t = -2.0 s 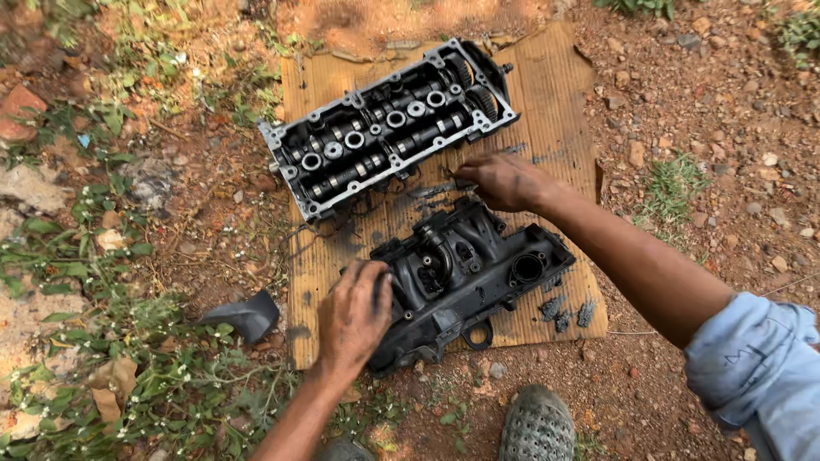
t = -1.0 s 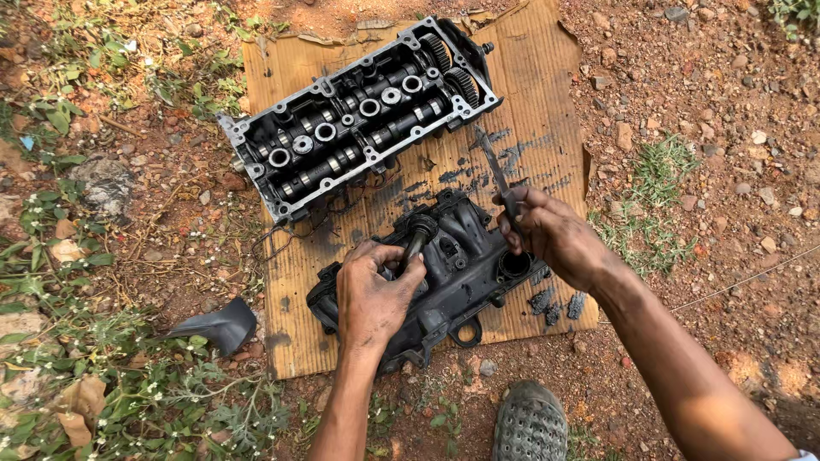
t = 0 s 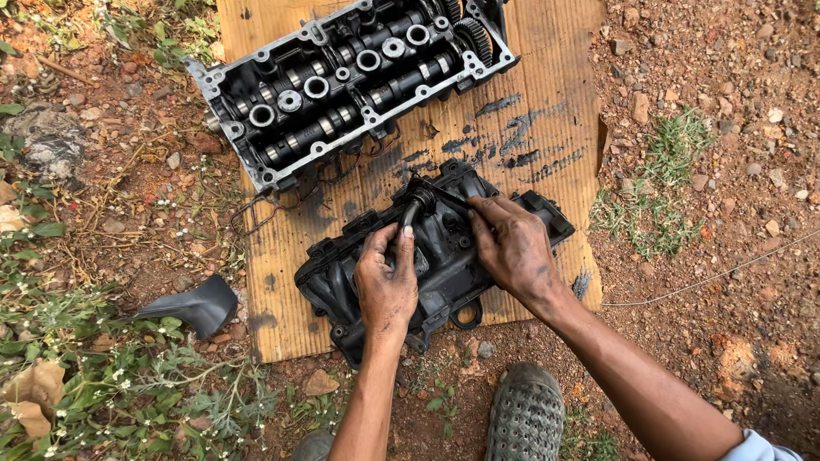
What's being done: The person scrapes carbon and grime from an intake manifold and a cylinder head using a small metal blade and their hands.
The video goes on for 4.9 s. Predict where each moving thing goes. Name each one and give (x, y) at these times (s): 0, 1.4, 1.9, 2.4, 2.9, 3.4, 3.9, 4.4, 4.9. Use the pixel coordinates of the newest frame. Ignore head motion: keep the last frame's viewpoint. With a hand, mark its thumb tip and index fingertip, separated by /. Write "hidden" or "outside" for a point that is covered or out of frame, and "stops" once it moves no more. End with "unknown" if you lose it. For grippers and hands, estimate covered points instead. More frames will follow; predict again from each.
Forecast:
small knife with black handle: (466, 206) (449, 190) (458, 194) (497, 197) (493, 205) (489, 198) (483, 199) (495, 193) (493, 190)
curved metal pipe with flange: (410, 215) (416, 217) (421, 218) (434, 218) (437, 219) (438, 215) (437, 214) (433, 219) (432, 219)
left hand: (408, 234)/(404, 232) (420, 236)/(408, 227) (424, 240)/(413, 228) (436, 243)/(420, 223) (441, 242)/(426, 224) (426, 245)/(428, 218) (424, 249)/(429, 222) (428, 242)/(421, 222) (428, 242)/(420, 221)
right hand: (475, 216)/(471, 198) (466, 202)/(460, 186) (470, 202)/(465, 187) (514, 205)/(515, 201) (502, 209)/(506, 199) (498, 203)/(505, 199) (489, 200)/(498, 202) (503, 198)/(511, 197) (498, 194)/(512, 194)

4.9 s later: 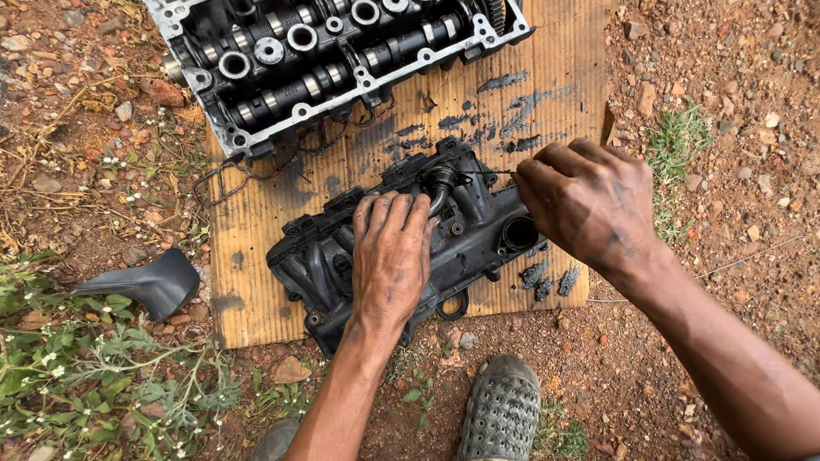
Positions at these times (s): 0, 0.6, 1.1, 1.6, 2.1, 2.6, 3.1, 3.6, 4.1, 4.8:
small knife with black handle: (512, 173) (519, 182) (511, 170) (514, 177) (510, 190) (496, 193) (485, 198) (483, 208) (483, 212) (488, 214)
curved metal pipe with flange: (439, 199) (434, 199) (432, 193) (432, 190) (426, 185) (433, 187) (437, 184) (444, 192) (449, 195) (452, 204)
left hand: (432, 224)/(425, 200) (437, 208)/(423, 193) (435, 205)/(421, 195) (428, 198)/(426, 203) (419, 186)/(426, 198) (436, 197)/(428, 201) (437, 203)/(430, 204) (447, 210)/(434, 204) (454, 217)/(437, 204) (459, 230)/(437, 212)
right hand: (519, 178)/(533, 179) (524, 186)/(529, 182) (516, 171)/(529, 174) (523, 180)/(530, 175) (529, 198)/(532, 196) (503, 200)/(507, 193) (494, 207)/(494, 207) (499, 215)/(496, 210) (494, 221)/(496, 215) (503, 216)/(497, 212)

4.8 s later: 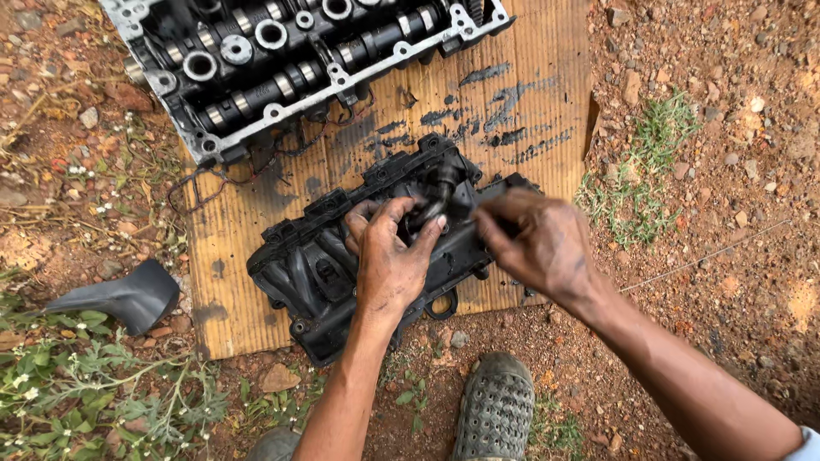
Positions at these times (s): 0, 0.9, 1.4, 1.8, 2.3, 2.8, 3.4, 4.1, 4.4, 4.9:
small knife with black handle: (471, 213) (485, 197) (475, 193) (461, 211) (457, 226) (494, 217) (479, 231) (460, 233) (463, 217) (461, 219)
curved metal pipe with flange: (436, 204) (416, 199) (420, 194) (425, 199) (432, 207) (428, 202) (430, 206) (425, 209) (420, 212) (428, 216)
left hand: (444, 229)/(421, 212) (396, 212)/(379, 204) (411, 216)/(382, 185) (424, 217)/(402, 181) (420, 220)/(401, 184) (424, 216)/(405, 180) (426, 222)/(415, 186) (424, 232)/(409, 204) (426, 234)/(412, 205) (413, 232)/(399, 212)
right hand: (488, 215)/(481, 210) (501, 211)/(495, 192) (489, 203)/(485, 189) (478, 221)/(470, 205) (475, 238)/(469, 226) (517, 233)/(510, 215) (505, 248)/(499, 259) (468, 246)/(465, 225) (479, 232)/(474, 219) (472, 231)/(467, 218)

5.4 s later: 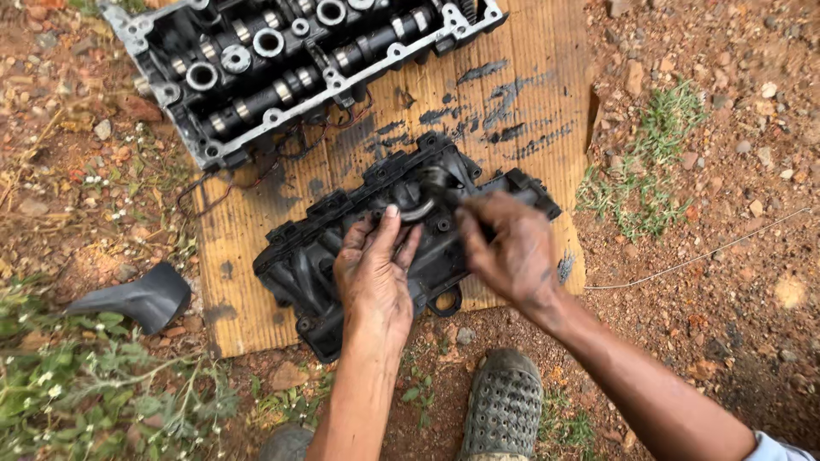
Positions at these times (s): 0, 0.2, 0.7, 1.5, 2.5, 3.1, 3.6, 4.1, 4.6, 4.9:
small knife with black handle: (459, 201) (449, 210) (447, 199) (435, 198) (459, 190) (456, 193) (576, 46) (605, 114) (561, 111) (617, 122)
curved metal pipe with flange: (422, 210) (425, 202) (410, 203) (401, 201) (406, 201) (417, 197) (426, 198) (419, 197) (422, 201) (426, 195)
left hand: (390, 214)/(383, 215) (393, 212)/(393, 212) (390, 217)/(396, 218) (411, 216)/(394, 204) (418, 219)/(403, 197) (432, 220)/(408, 195) (439, 218)/(418, 200) (431, 222)/(406, 197) (438, 228)/(414, 201) (436, 235)/(430, 217)
right hand: (475, 216)/(467, 214) (470, 225)/(459, 218) (463, 210)/(454, 200) (440, 208)/(438, 195) (470, 198)/(464, 181) (471, 208)/(461, 196) (593, 95)/(588, 40) (621, 131)/(601, 116) (569, 112)/(569, 119) (628, 141)/(635, 131)

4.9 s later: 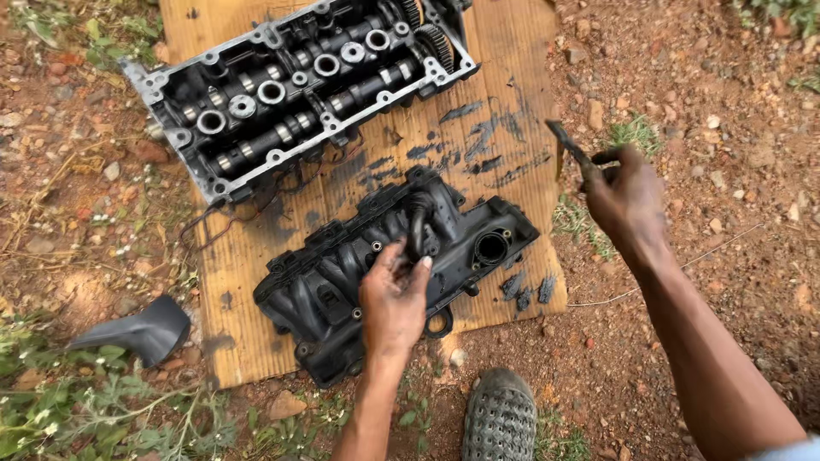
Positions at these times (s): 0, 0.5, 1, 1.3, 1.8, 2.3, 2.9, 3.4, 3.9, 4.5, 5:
small knife with black handle: (583, 160) (478, 205) (480, 203) (487, 206) (491, 203) (487, 204) (482, 214) (473, 246) (465, 239) (577, 198) (667, 226)
curved metal pipe with flange: (416, 230) (421, 234) (412, 226) (413, 226) (412, 221) (413, 220) (425, 219) (428, 212) (416, 213) (212, 283) (309, 234)
left hand: (428, 268)/(421, 250) (416, 257)/(407, 234) (415, 262)/(409, 234) (413, 261)/(409, 233) (408, 267)/(409, 232) (406, 268)/(411, 229) (414, 261)/(422, 213) (439, 241)/(410, 217) (427, 241)/(397, 225) (199, 306)/(163, 295) (311, 246)/(277, 240)
right hand: (594, 176)/(600, 167) (495, 217)/(487, 205) (504, 206)/(490, 196) (515, 212)/(501, 202) (516, 207)/(500, 199) (507, 206)/(495, 198) (501, 214)/(490, 208) (501, 247)/(485, 235) (490, 243)/(477, 231) (595, 211)/(576, 211) (685, 239)/(665, 236)

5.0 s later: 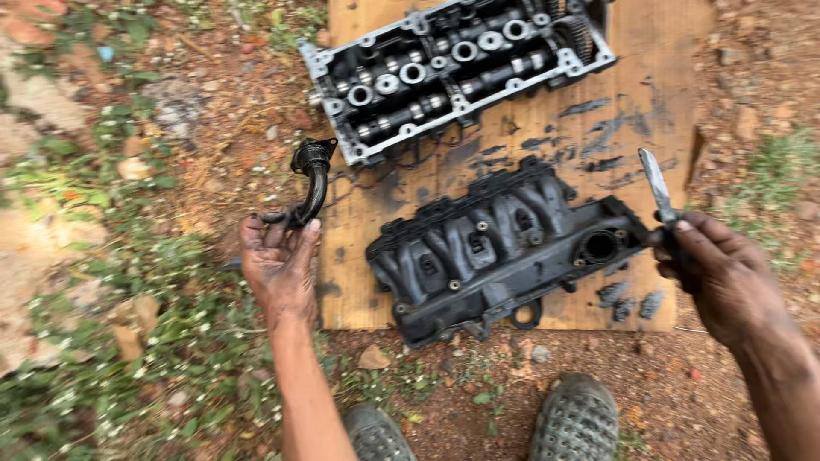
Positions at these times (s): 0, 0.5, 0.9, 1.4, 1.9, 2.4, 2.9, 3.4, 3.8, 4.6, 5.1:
black plastic intake manifold: (500, 252) (500, 252) (403, 260) (357, 198) (341, 202) (330, 201) (344, 222) (344, 223) (342, 217) (321, 197) (327, 193)
small knife with black handle: (668, 215) (550, 218) (536, 223) (519, 201) (501, 206) (498, 208) (503, 217) (487, 230) (490, 221) (552, 238) (517, 239)
curved metal pipe with flange: (314, 199) (229, 226) (229, 226) (229, 226) (229, 226) (229, 226) (229, 226) (229, 226) (229, 226) hidden hidden
left hand: (314, 227)/(280, 219) (269, 257)/(223, 238) (278, 233)/(271, 252) (270, 225)/(199, 204) (282, 204)/(179, 226) (407, 199)/(331, 120) (394, 214)/(367, 147) (397, 215)/(371, 150) (402, 219)/(365, 146) (371, 150)/(307, 112) (385, 175)/(350, 135)
right hand: (685, 228)/(665, 225) (562, 230)/(555, 219) (542, 229)/(527, 223) (526, 202)/(510, 197) (507, 214)/(519, 228) (510, 217)/(517, 237) (515, 219)/(520, 217) (503, 233)/(491, 233) (500, 227)/(487, 212) (561, 241)/(540, 230) (529, 243)/(503, 227)

